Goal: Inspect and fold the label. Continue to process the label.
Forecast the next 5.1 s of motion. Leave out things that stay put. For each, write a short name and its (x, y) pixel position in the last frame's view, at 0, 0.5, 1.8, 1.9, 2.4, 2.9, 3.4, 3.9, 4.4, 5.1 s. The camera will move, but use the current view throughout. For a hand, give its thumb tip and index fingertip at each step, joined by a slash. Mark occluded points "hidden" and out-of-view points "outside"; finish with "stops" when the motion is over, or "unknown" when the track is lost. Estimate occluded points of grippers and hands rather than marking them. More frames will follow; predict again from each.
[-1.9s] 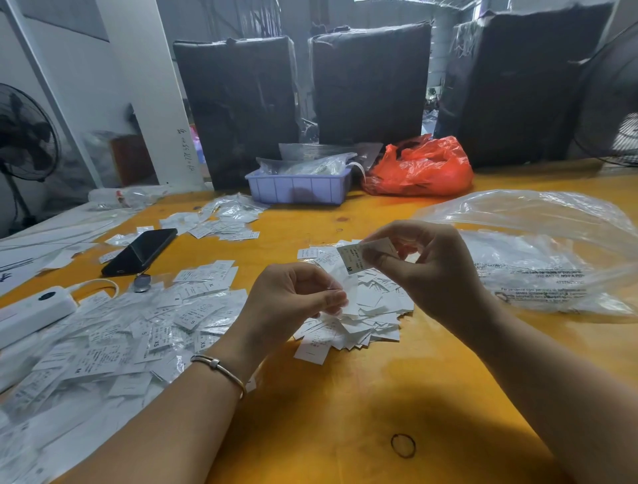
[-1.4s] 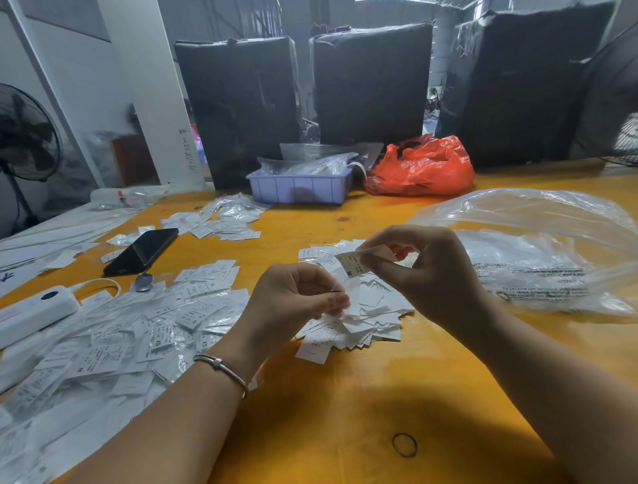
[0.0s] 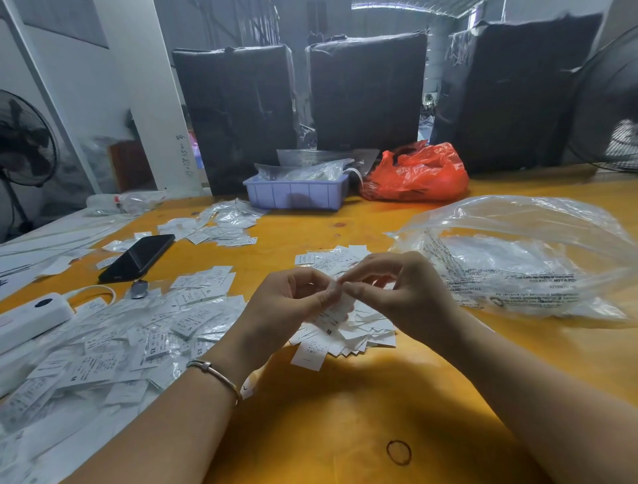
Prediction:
white printed label: (334, 311) (251, 282) hidden hidden hidden hidden hidden hidden hidden hidden
small clear plastic sleeve: (334, 311) (251, 282) hidden hidden hidden hidden hidden hidden hidden hidden
white printed label: hidden hidden hidden hidden hidden hidden hidden (345, 319) (349, 309) (357, 256)
small clear plastic sleeve: hidden hidden hidden hidden hidden (339, 284) (307, 290) (321, 292) (333, 288) hidden
left hand: (340, 292)/(341, 291) (252, 262)/(263, 265) (285, 283)/(294, 286) (286, 285)/(295, 287) (288, 286)/(299, 289) (349, 303)/(343, 262) (306, 278)/(307, 275) (309, 294)/(306, 275) (326, 291)/(317, 285) (321, 286)/(319, 280)
right hand: (344, 283)/(338, 281) (417, 247)/(416, 257) (475, 259)/(464, 257) (477, 266)/(470, 253) (487, 258)/(476, 263) (363, 297)/(344, 288) (333, 323)/(332, 303) (339, 312)/(339, 310) (345, 304)/(355, 302) (373, 263)/(372, 253)

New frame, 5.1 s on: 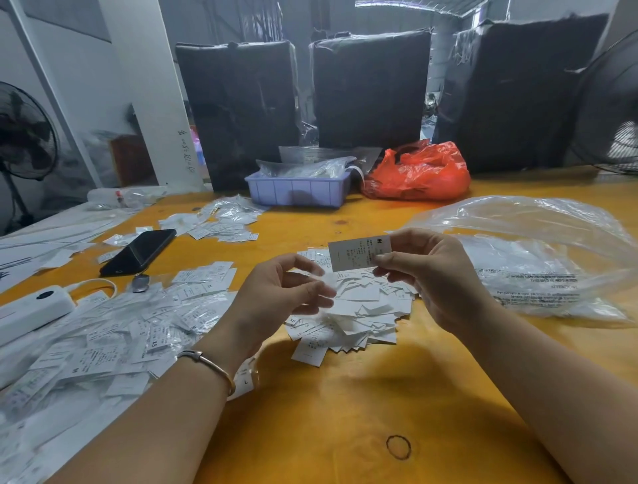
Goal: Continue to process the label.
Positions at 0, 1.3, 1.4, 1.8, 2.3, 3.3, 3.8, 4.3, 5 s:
white printed label: (359, 252) (382, 245) (382, 245) (367, 245) (368, 250) (352, 252) (355, 265) (354, 282) (336, 303)
small clear plastic sleeve: hidden hidden hidden (400, 236) (346, 268) (338, 282) (341, 293) (344, 296) (336, 301)
left hand: (323, 282)/(321, 276) (325, 286)/(326, 279) (333, 291)/(329, 274) (339, 290)/(332, 265) (327, 271)/(328, 266) (344, 295)/(337, 288) (344, 297)/(341, 289) (351, 300)/(346, 302) (340, 290)/(334, 295)
right hand: (375, 260)/(374, 250) (374, 247)/(366, 240) (374, 249)/(367, 241) (371, 247)/(370, 251) (367, 253)/(356, 245) (359, 249)/(359, 243) (362, 259)/(359, 256) (357, 286)/(349, 279) (360, 267)/(351, 262)

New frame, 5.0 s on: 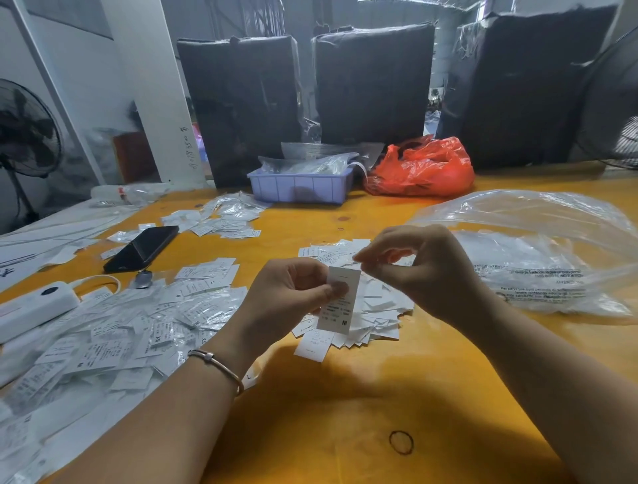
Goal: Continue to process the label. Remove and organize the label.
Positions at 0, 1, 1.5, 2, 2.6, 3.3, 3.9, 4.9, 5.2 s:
white printed label: hidden (344, 304) (344, 306) (333, 275) (351, 280) (369, 262) (362, 249) (371, 242) (369, 249)
small clear plastic sleeve: hidden hidden hidden (359, 255) (361, 266) (347, 257) (349, 275) (343, 272) (342, 272)
left hand: (342, 286)/(337, 292) (264, 266)/(256, 260) (351, 317)/(351, 298) (331, 262)/(324, 268) (341, 267)/(347, 268) (331, 264)/(331, 230) (348, 292)/(345, 273) (349, 286)/(350, 286) (348, 286)/(349, 286)
right hand: (363, 263)/(354, 258) (479, 259)/(474, 260) (471, 230)/(463, 238) (370, 264)/(376, 233) (350, 279)/(358, 285) (370, 258)/(353, 261) (360, 265)/(359, 269) (380, 249)/(370, 241) (375, 255)/(368, 247)

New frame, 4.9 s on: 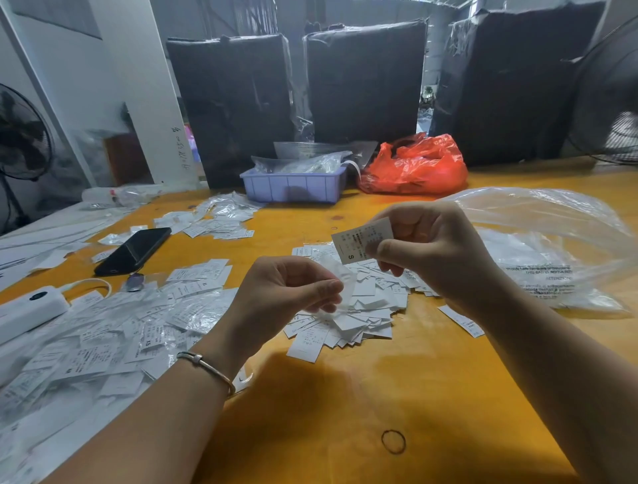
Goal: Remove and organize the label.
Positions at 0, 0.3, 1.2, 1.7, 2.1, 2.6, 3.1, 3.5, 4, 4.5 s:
white printed label: (363, 240) (361, 248) (343, 270) (334, 287) (298, 290) hidden hidden hidden hidden hidden
small clear plastic sleeve: (334, 271) (333, 271) (335, 284) (334, 287) (298, 290) hidden hidden hidden hidden hidden
white printed label: hidden hidden hidden hidden hidden hidden (339, 304) (349, 301) (339, 275) (330, 265)
small clear plastic sleeve: hidden hidden hidden hidden hidden hidden (431, 236) (374, 268) (357, 269) (356, 256)
left hand: (340, 286)/(341, 285) (339, 285)/(340, 285) (343, 284)/(346, 287) (339, 282)/(340, 285) (306, 271)/(312, 264) (235, 292)/(247, 289) (349, 314)/(351, 291) (337, 298)/(337, 296) (335, 271)/(327, 265) (324, 264)/(326, 265)
right hand: (370, 248)/(360, 240) (366, 254)/(358, 246) (352, 263)/(350, 245) (353, 260)/(339, 257) (395, 246)/(386, 251) (470, 261)/(472, 263) (441, 238)/(436, 241) (388, 258)/(365, 255) (350, 277)/(349, 279) (368, 263)/(350, 239)

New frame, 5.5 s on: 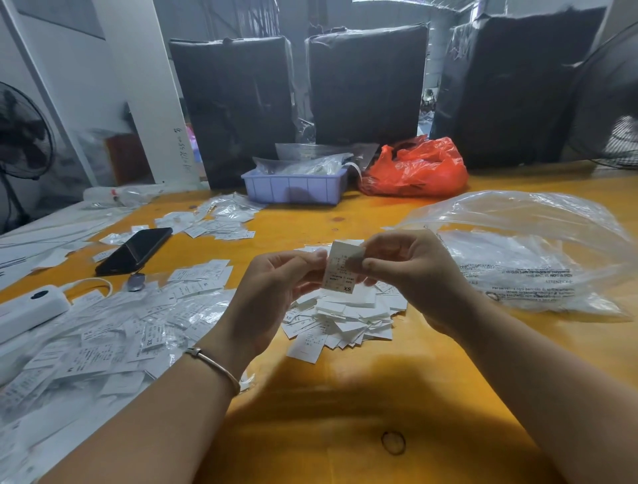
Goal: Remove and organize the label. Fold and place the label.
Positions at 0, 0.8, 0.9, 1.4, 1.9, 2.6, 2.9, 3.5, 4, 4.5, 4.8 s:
white printed label: (343, 266) (363, 266) (366, 267) (383, 206) (363, 223) (362, 238) (361, 253) (339, 282) (261, 291) (223, 315) (202, 328)
small clear plastic sleeve: (351, 264) (339, 260) (343, 267) (346, 275) (341, 268) (338, 265) (347, 270) (339, 282) (261, 291) (223, 315) (202, 328)
left hand: (329, 254)/(339, 272) (338, 279)/(323, 251) (342, 285)/(333, 260) (344, 281)/(345, 284) (342, 275)/(343, 276) (341, 272)/(342, 275) (339, 273)/(346, 281) (343, 277)/(346, 282) (268, 267)/(278, 273) (266, 283)/(278, 277) (359, 298)/(367, 273)
right hand: (355, 266)/(352, 267) (354, 259)/(350, 269) (353, 267)/(354, 267) (380, 220)/(382, 196) (365, 232)/(363, 230) (365, 242)/(362, 245) (375, 251)/(367, 257) (359, 257)/(347, 251) (455, 253)/(448, 250) (467, 258)/(466, 253) (470, 255)/(461, 251)

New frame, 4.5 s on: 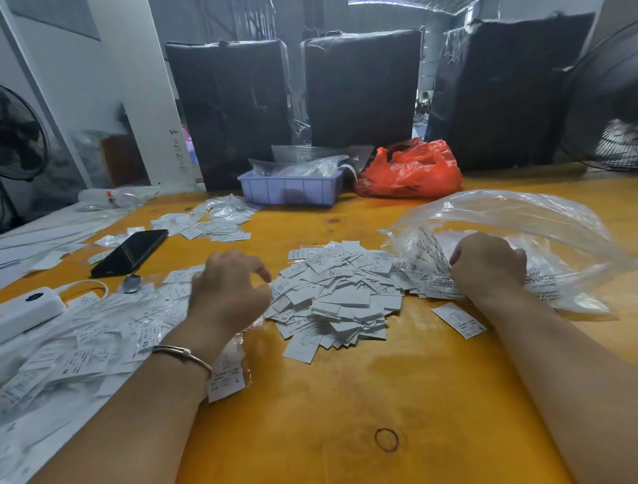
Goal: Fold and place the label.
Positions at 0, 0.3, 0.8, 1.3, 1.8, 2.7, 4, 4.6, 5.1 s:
white printed label: (219, 316) (198, 330) (198, 330) hidden hidden hidden hidden hidden hidden
small clear plastic sleeve: (219, 316) (198, 330) (198, 330) hidden hidden hidden hidden hidden hidden
white printed label: hidden hidden (346, 300) (314, 269) (331, 295) (363, 300) (348, 245) (351, 262) (337, 278)
small clear plastic sleeve: hidden hidden (442, 242) (349, 269) (349, 263) (323, 260) (328, 287) (331, 296) (336, 286)
left hand: (262, 284)/(274, 279) (354, 299)/(362, 274) (344, 289)/(348, 288) (315, 262)/(318, 259) (343, 288)/(340, 285) (325, 265)/(307, 223) (339, 284)/(333, 282) (341, 286)/(339, 283) (340, 284)/(340, 282)
right hand: (460, 259)/(459, 254) (463, 256)/(454, 252) (455, 236)/(447, 247) (360, 259)/(352, 262) (351, 267)/(348, 249) (362, 282)/(338, 285) (354, 243)/(350, 238) (353, 257)/(352, 253) (351, 255)/(345, 246)

